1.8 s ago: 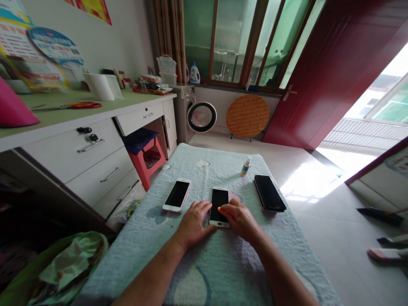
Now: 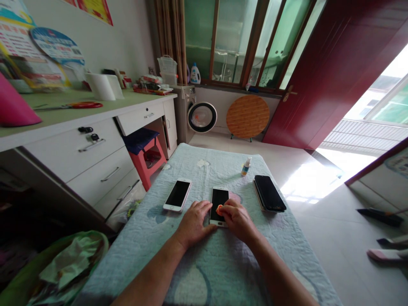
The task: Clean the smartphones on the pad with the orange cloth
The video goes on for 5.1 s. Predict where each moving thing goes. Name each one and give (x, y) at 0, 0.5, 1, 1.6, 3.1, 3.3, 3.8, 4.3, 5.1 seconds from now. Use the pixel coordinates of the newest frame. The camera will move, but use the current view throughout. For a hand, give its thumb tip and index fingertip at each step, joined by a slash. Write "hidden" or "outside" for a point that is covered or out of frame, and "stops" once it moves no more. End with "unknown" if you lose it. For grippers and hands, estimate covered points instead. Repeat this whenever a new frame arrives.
orange cloth: (220, 210) (219, 211) (220, 209) (225, 217) (226, 208) (225, 209) (226, 211) (222, 218) (216, 203)
right hand: (221, 211)/(217, 216) (223, 212)/(219, 215) (225, 210)/(222, 216) (232, 219)/(225, 219) (229, 210)/(220, 205) (229, 209)/(224, 211) (228, 211)/(225, 213) (224, 216)/(220, 219) (219, 204)/(216, 207)

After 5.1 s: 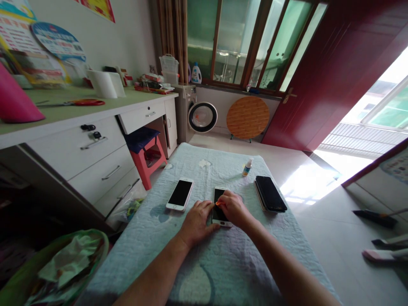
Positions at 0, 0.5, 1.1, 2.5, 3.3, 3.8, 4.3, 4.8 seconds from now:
orange cloth: (218, 203) (227, 211) (215, 187) (217, 223) (225, 221) (216, 218) (222, 187) (219, 215)
left hand: (222, 227)/(219, 207) (222, 225)/(218, 206) (221, 225)/(218, 206) (220, 222)/(217, 206) (222, 224)/(219, 206) (220, 223)/(218, 206) (221, 225)/(219, 205) (220, 222)/(213, 197)
right hand: (221, 204)/(218, 207) (230, 211)/(224, 214) (217, 186)/(214, 189) (219, 223)/(216, 229) (226, 220)/(223, 227) (218, 219)/(216, 223) (224, 186)/(222, 188) (221, 214)/(216, 218)

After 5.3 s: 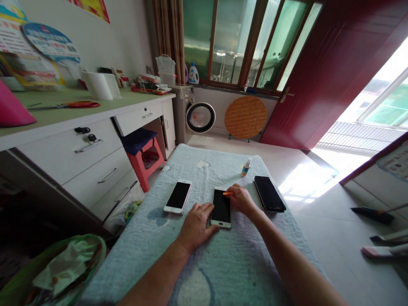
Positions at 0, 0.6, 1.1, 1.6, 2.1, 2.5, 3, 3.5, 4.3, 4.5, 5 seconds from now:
orange cloth: (228, 194) (231, 224) (219, 224) (217, 233) (237, 213) (234, 214) (237, 214) (234, 217) (233, 194) (232, 202) (237, 222)
left hand: (220, 226)/(216, 207) (222, 227)/(217, 208) (212, 219)/(216, 208) (212, 218)/(217, 208) (213, 218)/(218, 208) (221, 231)/(219, 211) (221, 228)/(218, 210) (224, 225)/(218, 210) (220, 222)/(218, 209) (220, 222)/(218, 208) (221, 226)/(217, 210)
right hand: (229, 194)/(226, 197) (231, 223)/(228, 227) (221, 224)/(217, 228) (217, 231)/(215, 236) (239, 214)/(236, 217) (236, 217)/(232, 215) (230, 212)/(233, 216) (230, 219)/(230, 220) (228, 187)/(230, 189) (227, 197)/(231, 199) (231, 222)/(233, 223)

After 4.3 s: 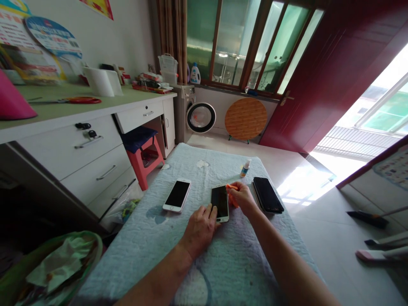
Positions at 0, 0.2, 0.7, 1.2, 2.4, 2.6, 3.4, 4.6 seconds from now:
orange cloth: (232, 194) (231, 202) (235, 222) (231, 192) (216, 182) stops
left hand: (218, 222)/(217, 208) (219, 222)/(216, 208) (220, 226)/(216, 210) (220, 223)/(212, 207) (216, 224)/(218, 208) (217, 224)/(218, 207) (217, 224)/(218, 208) (216, 225)/(220, 219)
right hand: (227, 187)/(229, 190) (226, 197)/(230, 199) (229, 222)/(231, 223) (230, 188)/(228, 188) (217, 185)/(214, 185) stops

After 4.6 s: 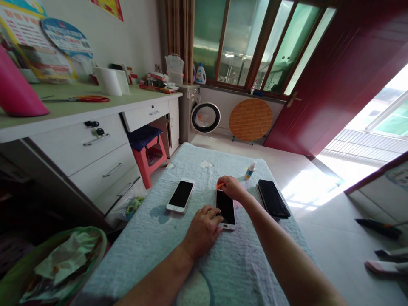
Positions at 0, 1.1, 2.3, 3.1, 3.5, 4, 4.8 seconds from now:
orange cloth: (220, 186) (220, 190) (226, 227) (230, 227) (217, 232) (217, 236) (227, 234)
left hand: (220, 227)/(224, 222) (221, 229)/(224, 229) (213, 216)/(222, 215) (216, 220)/(223, 215) stops
right hand: (221, 186)/(217, 188) (220, 192)/(216, 193) (225, 226)/(223, 233) (230, 228)/(226, 232) (218, 232)/(219, 236) (217, 235)/(219, 239) (229, 231)/(228, 234)

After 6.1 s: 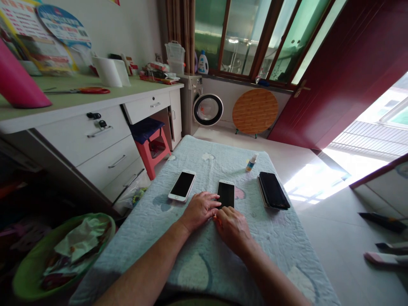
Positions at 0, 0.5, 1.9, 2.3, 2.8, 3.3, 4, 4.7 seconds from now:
orange cloth: (215, 218) (231, 224) hidden (227, 221) (244, 212) (240, 210) (242, 214) (240, 216)
left hand: (218, 210)/(223, 205) (218, 210)/(222, 205) (217, 211)/(223, 206) (217, 210)/(223, 205) (215, 208)/(221, 202) (225, 222)/(219, 205) (224, 219)/(219, 206) (223, 215)/(221, 210)
right hand: (217, 217)/(217, 220) (233, 220)/(232, 223) (217, 216)/(217, 219) (228, 218)/(227, 221) (242, 212)/(243, 215) (236, 203)/(239, 209) (239, 200)/(241, 206) (237, 201)/(235, 198)

